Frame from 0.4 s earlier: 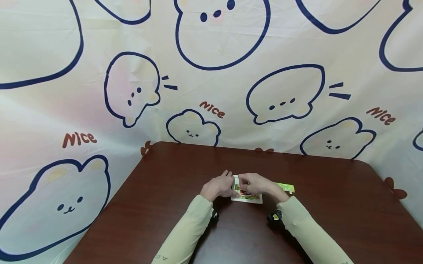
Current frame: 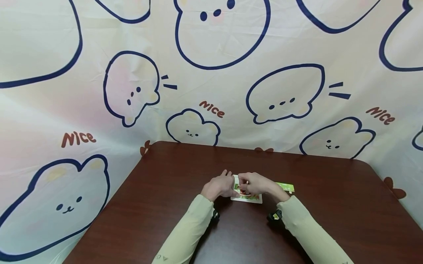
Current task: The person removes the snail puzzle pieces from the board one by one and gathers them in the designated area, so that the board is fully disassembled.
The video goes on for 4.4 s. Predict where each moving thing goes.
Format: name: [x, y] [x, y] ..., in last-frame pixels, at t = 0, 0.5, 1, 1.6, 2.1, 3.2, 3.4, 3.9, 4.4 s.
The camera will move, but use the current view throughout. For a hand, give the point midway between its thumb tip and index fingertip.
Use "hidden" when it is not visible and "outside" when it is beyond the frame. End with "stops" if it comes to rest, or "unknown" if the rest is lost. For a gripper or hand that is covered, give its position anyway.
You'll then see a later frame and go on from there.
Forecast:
green and red puzzle edge piece: [237, 187] [237, 187] [237, 187] [238, 186] [255, 183] [273, 192] stops
left hand: [231, 195] [231, 192] [232, 192] [232, 185] stops
right hand: [237, 188] [237, 187] [238, 189] [238, 187] [253, 184] [271, 191] stops

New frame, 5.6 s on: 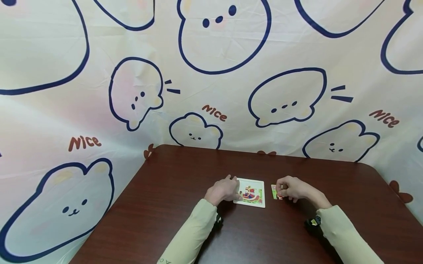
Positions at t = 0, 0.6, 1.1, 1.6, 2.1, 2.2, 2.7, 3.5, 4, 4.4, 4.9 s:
red snail shell center puzzle piece: [250, 192] [250, 192] [250, 192] [250, 192] [250, 190] [250, 190] [250, 189] [250, 188] [252, 188] [262, 186] [277, 190]
right hand: [274, 194] [256, 188] [245, 189] [244, 191] [244, 191] [244, 191] [244, 190] [245, 188] [247, 187] [258, 181] [270, 184]

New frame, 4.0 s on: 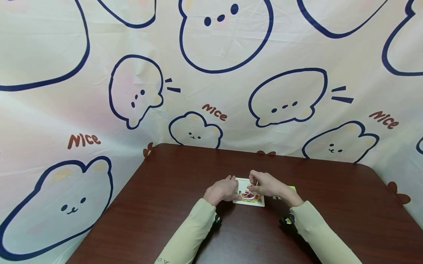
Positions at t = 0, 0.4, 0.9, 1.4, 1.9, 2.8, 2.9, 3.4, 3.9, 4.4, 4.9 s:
red snail shell center puzzle piece: [251, 188] [261, 186] [276, 190] [284, 194] stops
right hand: [247, 187] [258, 181] [270, 184] [279, 188] [280, 190] [280, 191] [280, 191] [280, 191] [281, 193] [279, 190] [267, 188]

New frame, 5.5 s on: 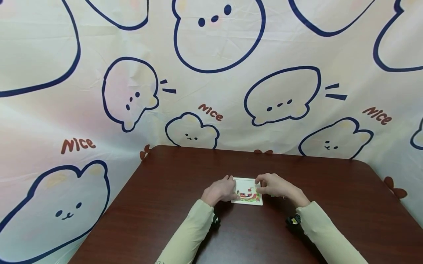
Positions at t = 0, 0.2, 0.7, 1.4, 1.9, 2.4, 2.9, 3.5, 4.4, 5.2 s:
snail face puzzle edge piece: [255, 191] [255, 191] [256, 191] [256, 190] [255, 189] [257, 187] [274, 189] [289, 189] [293, 193] [292, 194]
right hand: [251, 189] [252, 190] [252, 192] [252, 189] [253, 188] [255, 186] [272, 187] [286, 187] [287, 191] [286, 193]

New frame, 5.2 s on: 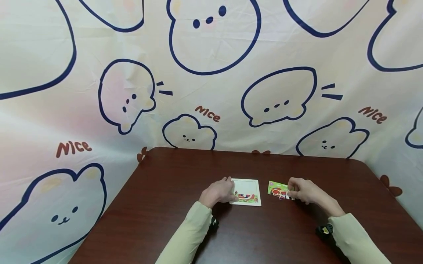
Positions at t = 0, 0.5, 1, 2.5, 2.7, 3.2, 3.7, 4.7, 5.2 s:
right hand: [284, 193] [283, 195] [282, 195] [236, 193] [235, 195] [233, 196] [232, 197] [233, 195] [234, 193]

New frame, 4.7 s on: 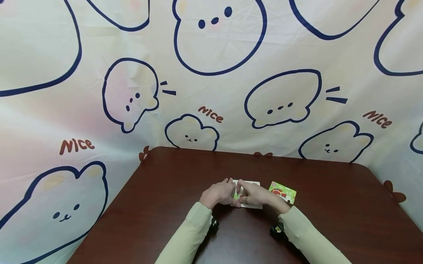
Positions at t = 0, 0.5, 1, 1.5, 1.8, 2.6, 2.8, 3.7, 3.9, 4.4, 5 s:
green puzzle corner piece: [237, 197] [237, 196] [245, 193] [261, 195] [267, 198] [279, 203] [279, 203] [279, 203] hidden hidden hidden
strip of joined green puzzle pieces: [284, 189] [284, 189] [284, 189] hidden hidden [274, 185] [272, 184] [283, 184] stops
right hand: [234, 196] [236, 194] [244, 190] [260, 191] [265, 193] [273, 196] [269, 194] [246, 196] [244, 199] stops

